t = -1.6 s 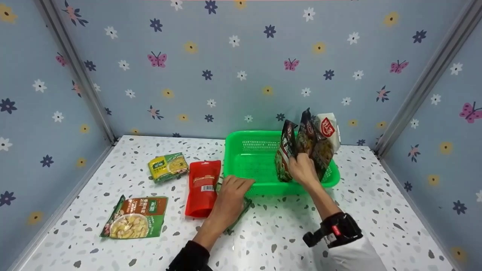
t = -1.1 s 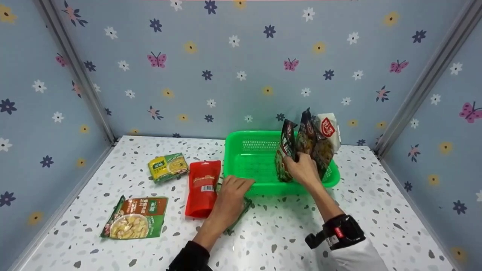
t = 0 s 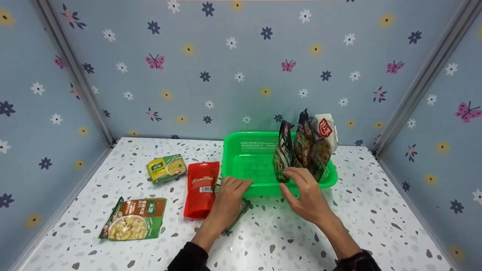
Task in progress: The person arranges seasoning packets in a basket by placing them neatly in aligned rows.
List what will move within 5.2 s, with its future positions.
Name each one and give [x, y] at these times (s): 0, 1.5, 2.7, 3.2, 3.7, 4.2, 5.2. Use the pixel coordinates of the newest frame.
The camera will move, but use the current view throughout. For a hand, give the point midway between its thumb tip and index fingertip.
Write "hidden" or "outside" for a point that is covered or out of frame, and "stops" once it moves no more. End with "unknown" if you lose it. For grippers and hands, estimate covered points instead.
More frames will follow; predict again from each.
red dried chili pouch: [201, 190] [209, 182] [202, 185] [201, 185] [192, 168] [211, 151] [253, 163]
left hand: [243, 183] [207, 166] [195, 187] [191, 187] [183, 172] [198, 158] [235, 171]
right hand: [276, 176] [264, 182] [264, 182] [264, 182] [264, 182] [264, 183] [267, 171]

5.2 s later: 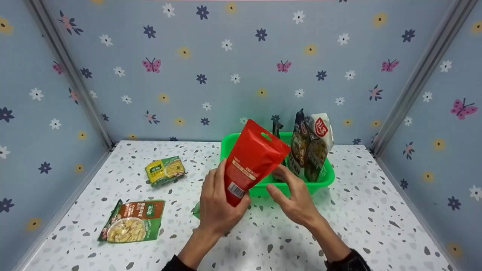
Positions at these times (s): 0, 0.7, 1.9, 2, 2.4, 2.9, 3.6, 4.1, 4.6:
red dried chili pouch: [249, 163] [268, 176] [272, 186] [272, 186] [272, 186] [265, 175] [264, 179] [266, 178] [270, 174]
left hand: [231, 171] [249, 183] [262, 198] [262, 198] [261, 199] [254, 188] [236, 173] [243, 176] [251, 178]
right hand: [262, 171] [270, 169] [277, 171] [277, 171] [276, 171] [277, 162] [273, 168] [282, 162] [286, 160]

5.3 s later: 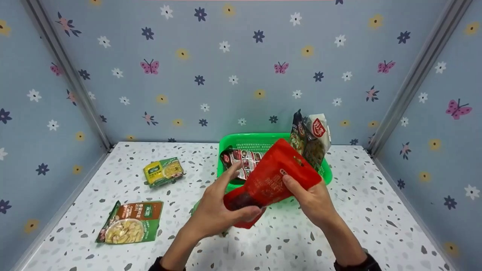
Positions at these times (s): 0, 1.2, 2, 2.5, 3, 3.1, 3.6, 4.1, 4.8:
red dried chili pouch: [270, 181] [264, 190] [189, 149] [185, 147] [189, 148] [189, 148] [190, 149] stops
black seasoning packet with red logo: [244, 163] [244, 163] [244, 163] [244, 163] [243, 163] [244, 163] [246, 161] [250, 156] [266, 154]
left hand: [245, 179] [253, 206] [200, 164] [195, 162] [198, 163] [198, 163] [199, 164] stops
right hand: [277, 167] [275, 180] [260, 172] [234, 165] [236, 165] [236, 165] [242, 166] [251, 164] [266, 157]

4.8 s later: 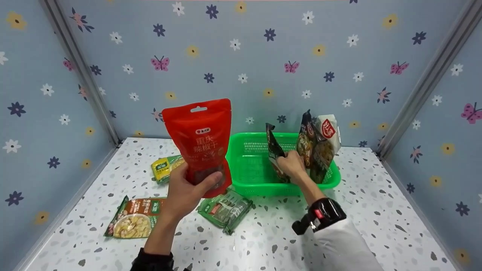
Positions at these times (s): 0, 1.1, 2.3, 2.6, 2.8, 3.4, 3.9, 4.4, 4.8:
black seasoning packet with red logo: [276, 154] [282, 153] stops
right hand: [274, 157] [277, 153] [282, 162] [282, 161] [282, 163] [280, 150] [280, 148] [278, 148] [287, 152]

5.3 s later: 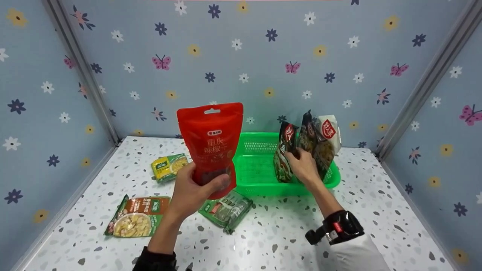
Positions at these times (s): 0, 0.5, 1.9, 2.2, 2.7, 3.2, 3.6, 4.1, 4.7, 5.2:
red dried chili pouch: [213, 150] [214, 150] [255, 179] [256, 181] [258, 173] [282, 136] [265, 138] [259, 146] [275, 147] [275, 145]
black seasoning packet with red logo: [285, 151] [285, 152] [288, 134] stops
left hand: [219, 166] [219, 166] [248, 194] [248, 196] [246, 183] [239, 174] [249, 185] stops
right hand: [282, 147] [283, 147] [261, 163] [262, 166] [266, 156] [289, 125] [268, 127] [261, 132] [280, 135] [274, 131]

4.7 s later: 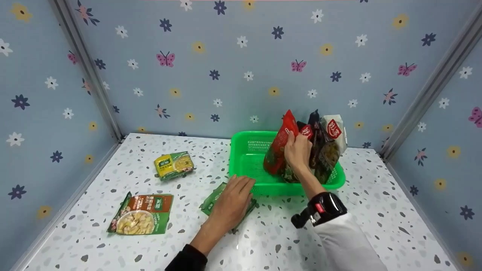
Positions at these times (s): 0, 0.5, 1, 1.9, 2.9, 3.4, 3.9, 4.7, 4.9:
left hand: [248, 183] [249, 184] [250, 185] [249, 185] [246, 183] [244, 184] [243, 183] [232, 184] [221, 186]
right hand: [285, 135] [279, 130] [276, 134] [274, 128] [275, 116] [270, 148] [269, 179] stops

